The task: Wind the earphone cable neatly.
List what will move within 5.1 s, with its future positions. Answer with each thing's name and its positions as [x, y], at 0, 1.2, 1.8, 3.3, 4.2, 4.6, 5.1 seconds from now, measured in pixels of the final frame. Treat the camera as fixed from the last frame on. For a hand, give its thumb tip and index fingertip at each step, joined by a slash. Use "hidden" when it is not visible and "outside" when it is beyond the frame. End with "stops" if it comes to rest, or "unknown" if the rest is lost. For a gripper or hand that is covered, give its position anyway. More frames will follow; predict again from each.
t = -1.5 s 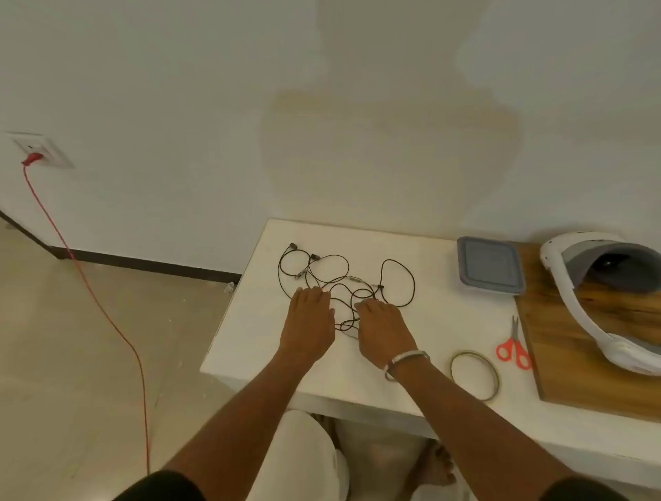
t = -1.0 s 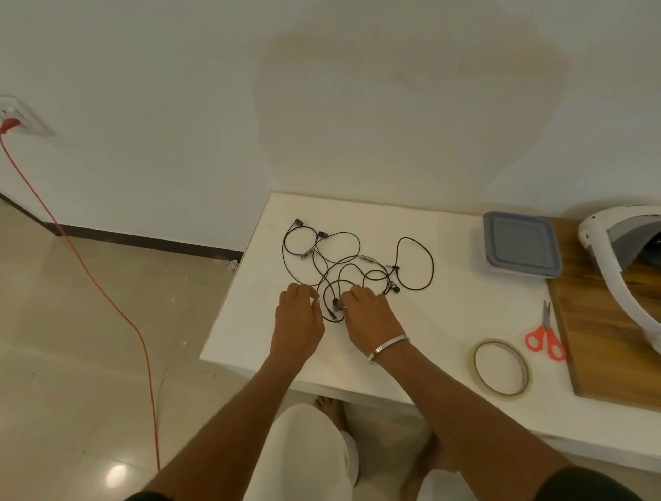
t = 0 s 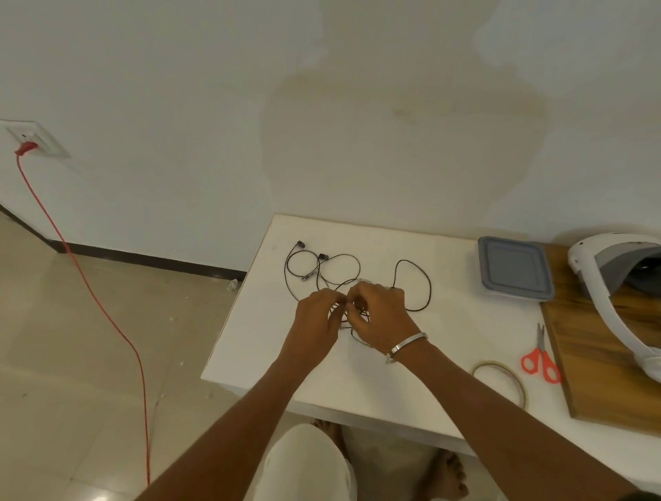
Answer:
black wired earphones: [315, 271] [315, 271] [335, 271] [381, 268] [373, 224] [403, 257] [408, 251]
black wired earphones: [367, 305] [402, 327] [427, 337] [544, 370] stops
left hand: [342, 302]/[349, 298] [371, 276]/[383, 277] [329, 290]/[340, 266] [379, 251]/[392, 266] [217, 231]/[237, 241] [293, 284]/[296, 288] [399, 244]/[411, 253]
right hand: [349, 302]/[349, 301] [381, 277]/[377, 288] [398, 282]/[393, 293] [384, 252]/[385, 259] [483, 217]/[481, 224] [451, 224]/[441, 233] [415, 247]/[411, 255]

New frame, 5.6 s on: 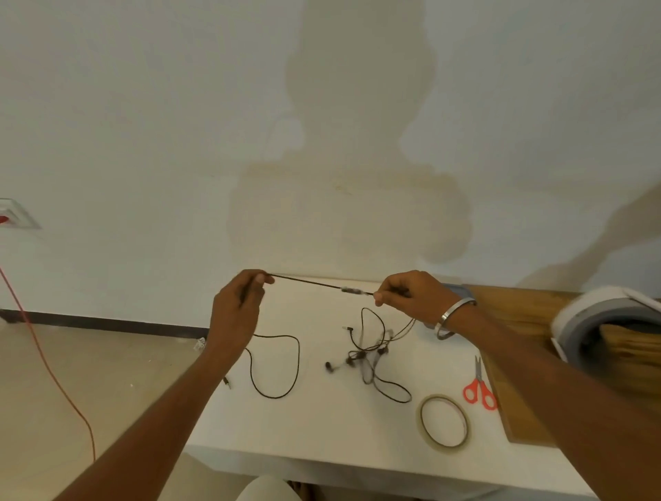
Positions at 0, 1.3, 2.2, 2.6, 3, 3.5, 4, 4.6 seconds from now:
black wired earphones: [310, 283] [313, 300] [319, 349] [314, 346] [324, 368] [359, 340] [347, 358] [336, 343]
left hand: [259, 278]/[273, 285] [265, 294]/[278, 297] [320, 305]/[332, 310] [309, 299]/[322, 303] [323, 325]/[332, 322] [354, 353]/[362, 367] [343, 361]/[353, 364] [327, 338]/[334, 343]
right hand: [374, 293]/[376, 302] [368, 305]/[370, 313] [358, 326]/[363, 338] [358, 338]/[363, 356] [328, 327]/[322, 354] [360, 289]/[338, 296] [356, 314]/[341, 323] [355, 347]/[362, 371]

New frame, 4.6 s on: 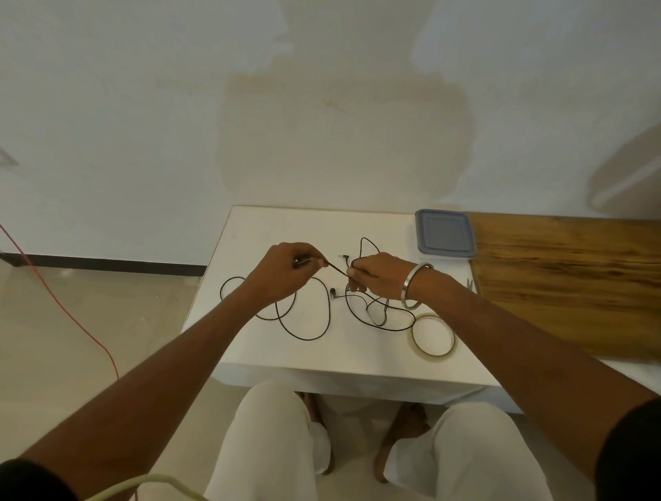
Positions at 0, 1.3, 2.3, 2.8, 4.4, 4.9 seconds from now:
black wired earphones: [328, 264] [353, 263] [351, 279] [334, 282] [353, 282] [345, 296]
left hand: [319, 259]/[326, 264] [358, 295]/[364, 308] [333, 276]/[336, 284] [329, 263]/[328, 270] [331, 278]/[330, 284] [325, 266]/[328, 278]
right hand: [347, 268]/[354, 291] [365, 219]/[350, 231] [346, 290]/[364, 296] [324, 286]/[325, 314] [343, 293]/[360, 305] [325, 270]/[326, 299]

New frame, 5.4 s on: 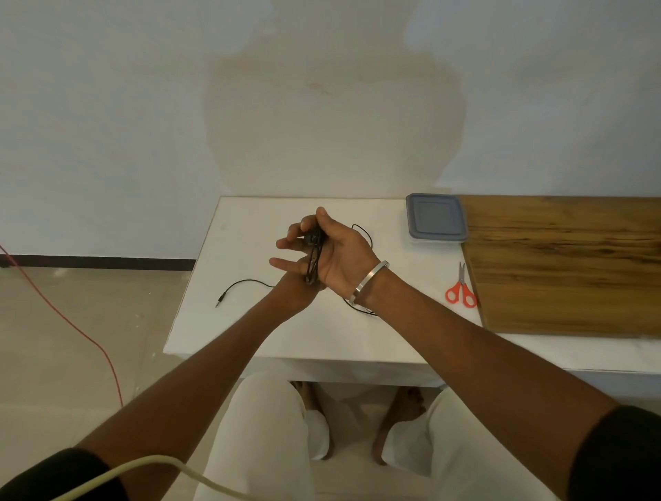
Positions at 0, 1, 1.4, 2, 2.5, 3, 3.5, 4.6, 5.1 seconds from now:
black wired earphones: [314, 253] [343, 246] [349, 260] [340, 294] [318, 257] [336, 244] [333, 257] [324, 280] [326, 283]
left hand: [329, 271]/[322, 266] [322, 273]/[332, 286] [317, 267]/[317, 280] [309, 259]/[317, 266] [320, 277]/[323, 283] [331, 288]/[345, 293] [320, 284]/[329, 290] [311, 274]/[313, 283] [314, 286]/[317, 285]
right hand: [312, 210]/[298, 230] [320, 261]/[329, 268] [334, 281]/[352, 283] [311, 273]/[313, 302] [312, 218]/[302, 240] [322, 213]/[308, 233] [325, 274]/[312, 274] [323, 295]/[317, 300] [324, 298]/[324, 305]

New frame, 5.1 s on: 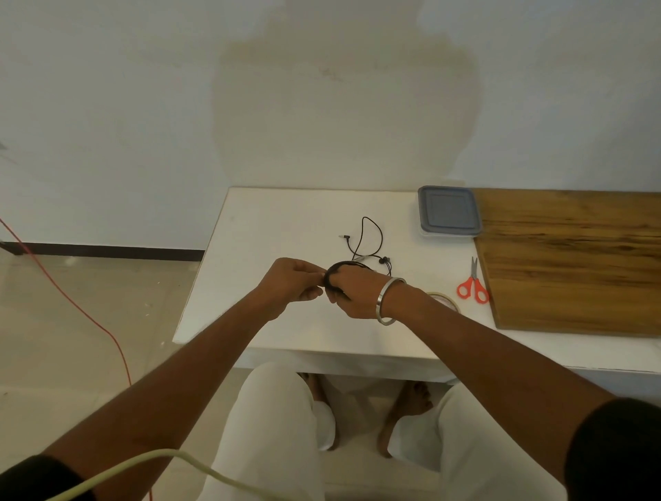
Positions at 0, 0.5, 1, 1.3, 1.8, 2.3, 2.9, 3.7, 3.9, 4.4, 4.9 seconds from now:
black wired earphones: [337, 276] [339, 279] [330, 278] [329, 281] [330, 283] [331, 289] [333, 285] [331, 290] [334, 293] [326, 281] [322, 271]
left hand: [324, 279]/[327, 277] [330, 277]/[331, 283] [316, 276]/[323, 281] [316, 277]/[324, 274] [326, 274]/[333, 271] [324, 280]/[334, 276] [323, 278]/[326, 274] [326, 276]/[325, 279] [330, 287]/[333, 287] [312, 274]/[324, 274] [302, 257]/[315, 255]
right hand: [334, 290]/[334, 297] [336, 295]/[340, 301] [334, 297]/[329, 301] [330, 298]/[325, 301] [331, 300]/[327, 305] [335, 301]/[331, 306] [340, 300]/[332, 306] [338, 305]/[335, 307] [336, 307]/[338, 308] [323, 295]/[321, 286] [318, 265]/[319, 248]

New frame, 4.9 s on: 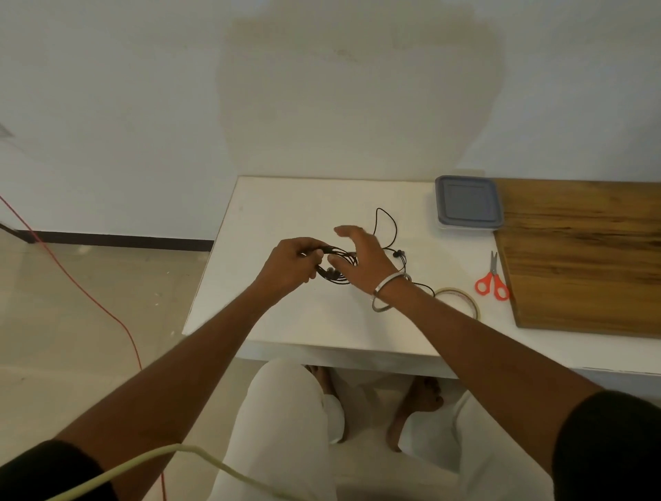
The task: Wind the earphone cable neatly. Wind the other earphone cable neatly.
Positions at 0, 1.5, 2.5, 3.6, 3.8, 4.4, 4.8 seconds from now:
black wired earphones: [334, 264] [292, 252] [284, 250] stops
left hand: [314, 250]/[327, 248] [278, 240]/[282, 238] [329, 236]/[328, 219] [368, 260]/[368, 242] [362, 266]/[356, 250] [334, 266]/[348, 266] [342, 273]/[344, 270]
right hand: [331, 258]/[332, 241] [297, 237]/[297, 231] [367, 229]/[353, 218] [410, 262]/[405, 252] [411, 265]/[406, 252] [366, 264]/[366, 261] [397, 251]/[399, 253]

